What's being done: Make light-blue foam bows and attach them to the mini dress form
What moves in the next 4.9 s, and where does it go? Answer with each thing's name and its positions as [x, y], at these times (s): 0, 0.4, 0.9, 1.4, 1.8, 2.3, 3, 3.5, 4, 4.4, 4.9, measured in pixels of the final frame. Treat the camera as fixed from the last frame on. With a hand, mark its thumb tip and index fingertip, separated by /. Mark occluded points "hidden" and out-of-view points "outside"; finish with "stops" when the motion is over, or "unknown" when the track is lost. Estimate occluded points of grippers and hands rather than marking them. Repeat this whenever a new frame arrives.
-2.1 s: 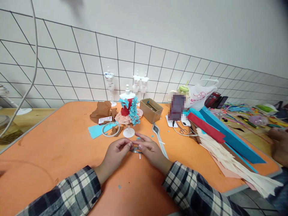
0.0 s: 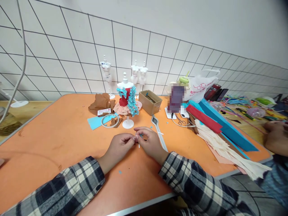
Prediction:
light-blue foam bow: hidden hidden hidden hidden hidden hidden [138, 133] [138, 133] [138, 133] [138, 133] [143, 127]
tiny light-blue foam strip: [135, 137] [135, 136] [135, 139] [135, 139] [136, 136] [136, 135] [134, 134] [136, 135] [135, 134] [130, 129] [133, 130]
left hand: [135, 138]/[136, 145] [134, 137]/[137, 142] [135, 140]/[134, 147] [133, 138]/[135, 144] [137, 138]/[138, 142] [136, 137]/[139, 138] [134, 134]/[135, 140] [135, 135]/[135, 142] [134, 133]/[136, 140] [128, 128]/[133, 134] [132, 131]/[134, 132]
right hand: [137, 136]/[136, 138] [139, 132]/[137, 134] [136, 138]/[136, 139] [140, 131]/[139, 133] [137, 134]/[137, 136] [140, 132]/[144, 118] [158, 98]/[164, 87] [156, 99]/[159, 88] [158, 97]/[162, 85] [145, 129]/[148, 113] [146, 126]/[152, 112]

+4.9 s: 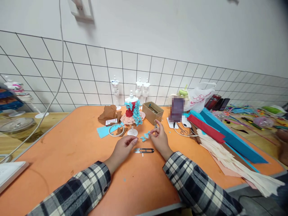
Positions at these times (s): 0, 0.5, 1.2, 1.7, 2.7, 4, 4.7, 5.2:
light-blue foam bow: [147, 136] [140, 142] [137, 143] [136, 143] [134, 142] [139, 143] [137, 143] [139, 144]
tiny light-blue foam strip: [137, 139] [138, 144] [136, 145] [135, 145] [134, 145] hidden hidden hidden
left hand: [137, 139]/[138, 141] [138, 142]/[139, 144] [137, 142]/[137, 145] [136, 142]/[136, 145] [135, 140]/[135, 144] [137, 143]/[137, 147] [141, 144]/[140, 145] [140, 144]/[139, 147]
right hand: [149, 135]/[155, 121] [143, 141]/[147, 125] [142, 143]/[137, 141] [141, 143]/[137, 140] [142, 145]/[136, 140] [140, 147]/[137, 135] [138, 144]/[137, 143] [138, 145]/[138, 144]

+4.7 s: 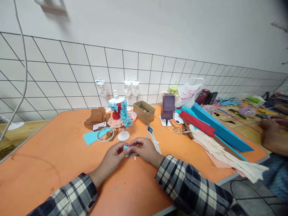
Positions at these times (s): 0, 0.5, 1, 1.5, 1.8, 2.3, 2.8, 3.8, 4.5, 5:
black metal thread snips: [132, 155] [132, 155] [132, 155] [132, 155] [133, 153] [136, 143] [129, 146] stops
left hand: [132, 148]/[132, 149] [131, 148]/[130, 151] [130, 148]/[130, 152] [129, 148]/[130, 151] [127, 146]/[127, 146] [125, 143]/[125, 145] [125, 144]/[126, 145] [128, 147]/[128, 149] [129, 147]/[128, 149] [127, 144]/[127, 146]
right hand: [129, 148]/[128, 147] [130, 149]/[129, 147] [129, 149]/[129, 148] [131, 148]/[131, 146] [134, 154]/[136, 150] [134, 145]/[135, 142] [129, 149]/[130, 151] stops

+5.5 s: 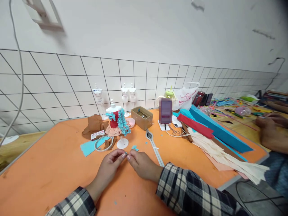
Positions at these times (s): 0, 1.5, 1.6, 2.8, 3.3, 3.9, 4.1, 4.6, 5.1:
black metal thread snips: [128, 154] [136, 152] [136, 152] [142, 147] [136, 150] [135, 155] [136, 155] [137, 152] [134, 152]
light-blue foam bow: [126, 154] [127, 157] [127, 157] [129, 149] [123, 153] [127, 157] [127, 157] [130, 158] [126, 156]
right hand: [127, 157]/[131, 161] [130, 158]/[131, 159] [130, 158]/[130, 159] [134, 147]/[135, 148] [128, 153]/[130, 154] [124, 164]/[126, 156] [127, 160]/[127, 157] [130, 157]/[129, 158] [135, 148]/[131, 153]

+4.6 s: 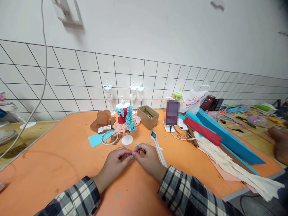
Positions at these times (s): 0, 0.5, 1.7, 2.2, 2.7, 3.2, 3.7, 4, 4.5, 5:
black metal thread snips: [142, 150] [139, 149] [136, 152] [135, 153] [139, 147] [143, 149] [142, 152] [143, 153] [141, 151] [141, 151]
right hand: [134, 154]/[134, 155] [140, 145]/[135, 150] [137, 149]/[137, 159] [136, 149]/[137, 158] [140, 145]/[140, 149] [138, 150]/[136, 147] [135, 153]/[135, 153] [137, 155]/[135, 156] [139, 153]/[138, 154] [135, 152]/[136, 154]

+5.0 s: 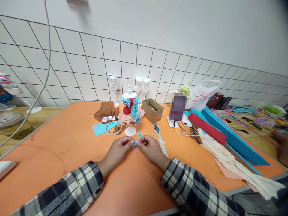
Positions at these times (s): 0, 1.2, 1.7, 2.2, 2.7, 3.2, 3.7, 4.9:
light-blue foam bow: [135, 143] [137, 144] [137, 145] [137, 145] [138, 151] [137, 142] [138, 144] [140, 133]
left hand: [135, 141]/[136, 144] [139, 147]/[138, 150] [139, 147]/[138, 149] [138, 147]/[137, 150] [137, 151]/[137, 153] [137, 143]/[136, 142] [137, 143]/[136, 144] [124, 129]/[123, 127]
right hand: [138, 143]/[139, 145] [140, 142]/[140, 143] [138, 144]/[139, 144] [138, 144]/[139, 144] [138, 148]/[135, 149] [137, 143]/[138, 142] [139, 140]/[140, 140] [141, 132]/[142, 132]

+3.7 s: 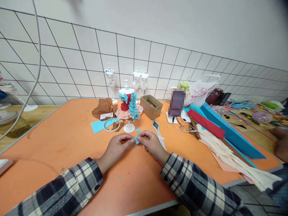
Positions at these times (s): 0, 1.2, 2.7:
light-blue foam bow: [136, 140] [138, 130] [128, 104]
left hand: [136, 140]/[135, 141] [122, 126]/[121, 124] [129, 126]/[131, 126]
right hand: [137, 137]/[138, 137] [139, 129]/[141, 129] [131, 107]/[138, 107]

